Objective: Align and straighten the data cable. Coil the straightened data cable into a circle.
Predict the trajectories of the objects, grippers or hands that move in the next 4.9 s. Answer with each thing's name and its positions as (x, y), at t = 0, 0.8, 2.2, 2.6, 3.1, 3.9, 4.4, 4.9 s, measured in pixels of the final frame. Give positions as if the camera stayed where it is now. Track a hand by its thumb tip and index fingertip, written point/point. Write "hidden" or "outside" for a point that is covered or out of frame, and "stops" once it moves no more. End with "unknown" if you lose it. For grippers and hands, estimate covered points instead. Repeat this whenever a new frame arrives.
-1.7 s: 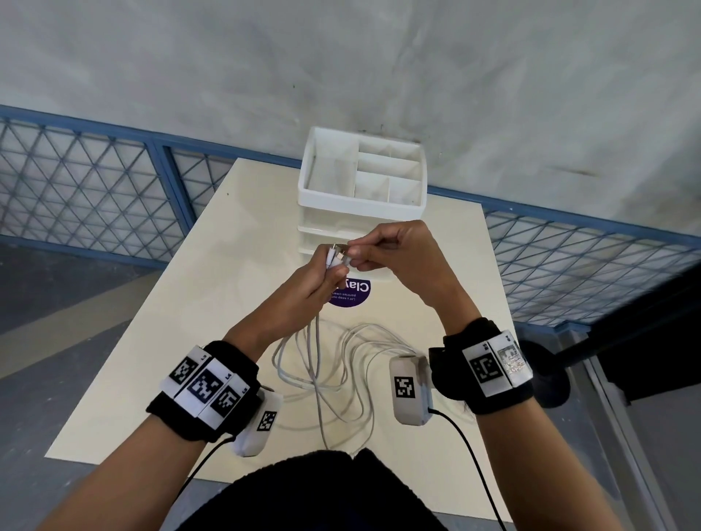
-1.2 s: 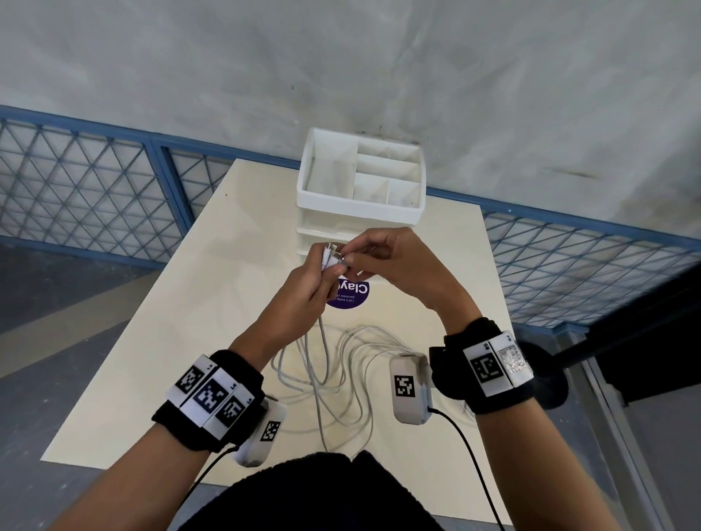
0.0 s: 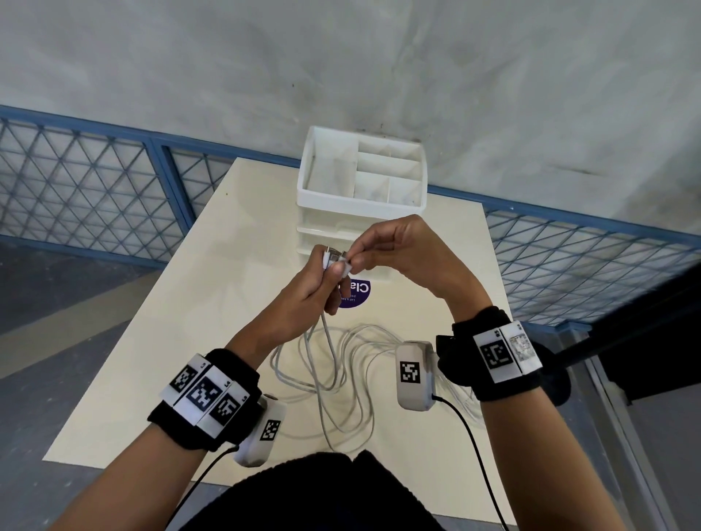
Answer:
bunch of white data cables: (334, 350) (338, 309) (370, 331) (386, 333) (402, 317) (324, 296) (326, 306) (346, 318)
left hand: (344, 259)/(343, 272) (294, 195)/(290, 214) (264, 227)/(269, 249) (315, 279)/(302, 272) (333, 295)/(322, 330) (308, 255)/(332, 265) (321, 263)/(340, 280) (361, 274)/(365, 298)
right hand: (351, 263)/(351, 255) (330, 283)/(333, 320) (349, 287)/(364, 317) (353, 290)/(373, 309) (393, 278)/(425, 297) (327, 284)/(332, 325) (326, 299)/(347, 336) (358, 231)/(345, 254)

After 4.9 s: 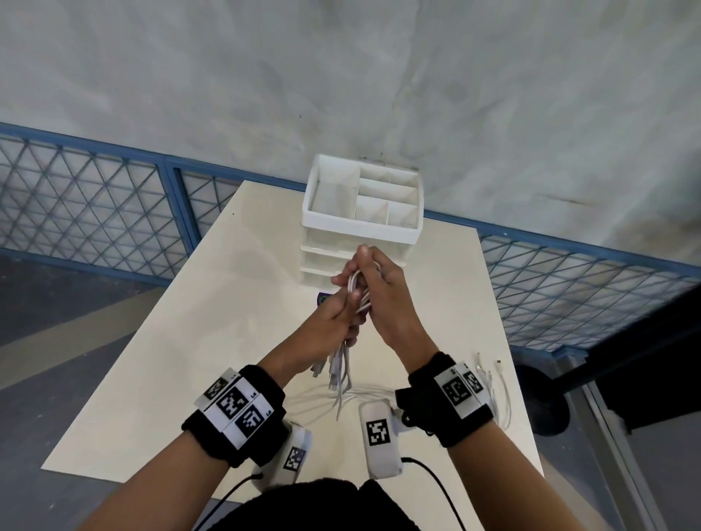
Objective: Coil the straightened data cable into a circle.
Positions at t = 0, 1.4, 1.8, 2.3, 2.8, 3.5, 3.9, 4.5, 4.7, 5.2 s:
bunch of white data cables: (346, 328) (303, 300) (294, 314) (341, 315) (334, 322) (355, 301) (343, 279) (332, 304) (330, 296) (248, 255)
left hand: (361, 288)/(365, 310) (296, 240)/(300, 271) (296, 244)/(298, 276) (348, 282)/(359, 321) (343, 284)/(355, 333) (363, 300)/(336, 330) (339, 265)/(323, 305) (345, 269)/(357, 300) (343, 256)/(338, 291) (258, 218)/(255, 248)
right hand: (359, 248)/(347, 269) (331, 340)/(336, 366) (345, 352)/(353, 370) (345, 319)/(357, 339) (334, 322)/(346, 333) (360, 267)/(370, 281) (376, 272)/(356, 291) (347, 268)/(336, 268) (350, 269)/(319, 295) (328, 341)/(325, 355)

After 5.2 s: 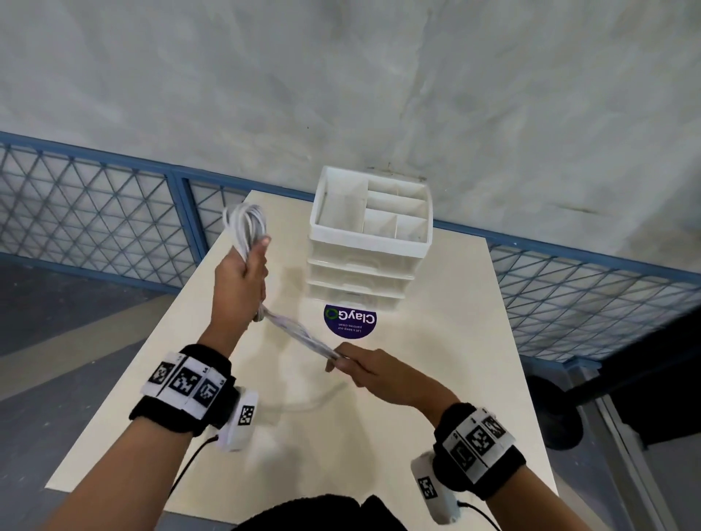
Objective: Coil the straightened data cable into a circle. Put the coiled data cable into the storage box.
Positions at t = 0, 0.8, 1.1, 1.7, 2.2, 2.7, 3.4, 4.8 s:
bunch of white data cables: (254, 274) (328, 345) (325, 346) (334, 336) (337, 336) (331, 342) (362, 344) (370, 318)
left hand: (265, 237)/(261, 267) (366, 335)/(346, 356) (352, 344)/(351, 356) (349, 319)/(335, 358) (358, 319)/(370, 334) (360, 339)/(364, 351) (375, 388)/(363, 370) (369, 370)/(359, 355)
right hand: (335, 362)/(332, 376) (350, 309)/(344, 324) (344, 313)/(343, 327) (378, 283)/(385, 308) (367, 286)/(355, 322) (355, 294)/(340, 277) (362, 286)/(380, 289) (355, 284)/(360, 304)

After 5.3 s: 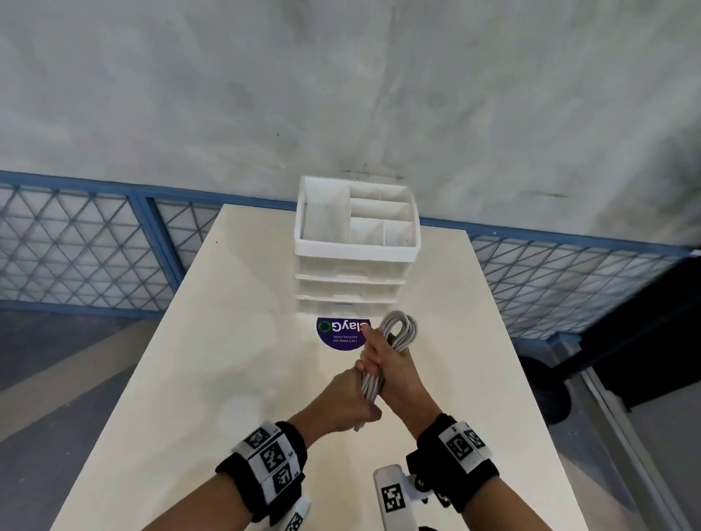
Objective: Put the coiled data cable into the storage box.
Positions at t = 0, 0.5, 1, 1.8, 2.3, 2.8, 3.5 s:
bunch of white data cables: (383, 356) (414, 341) (403, 250) (346, 295) (359, 298) stops
left hand: (375, 414)/(368, 398) (350, 309)/(350, 307) (335, 311)/(354, 316) (339, 330)/(357, 335) (339, 331)/(355, 331) (337, 329)/(354, 331) (339, 324)/(358, 327)
right hand: (362, 329)/(382, 349) (408, 310)/(423, 330) (384, 233)/(395, 249) (343, 297)/(355, 294) (347, 309)/(381, 291) (352, 293)/(387, 293) (339, 300)/(388, 288)

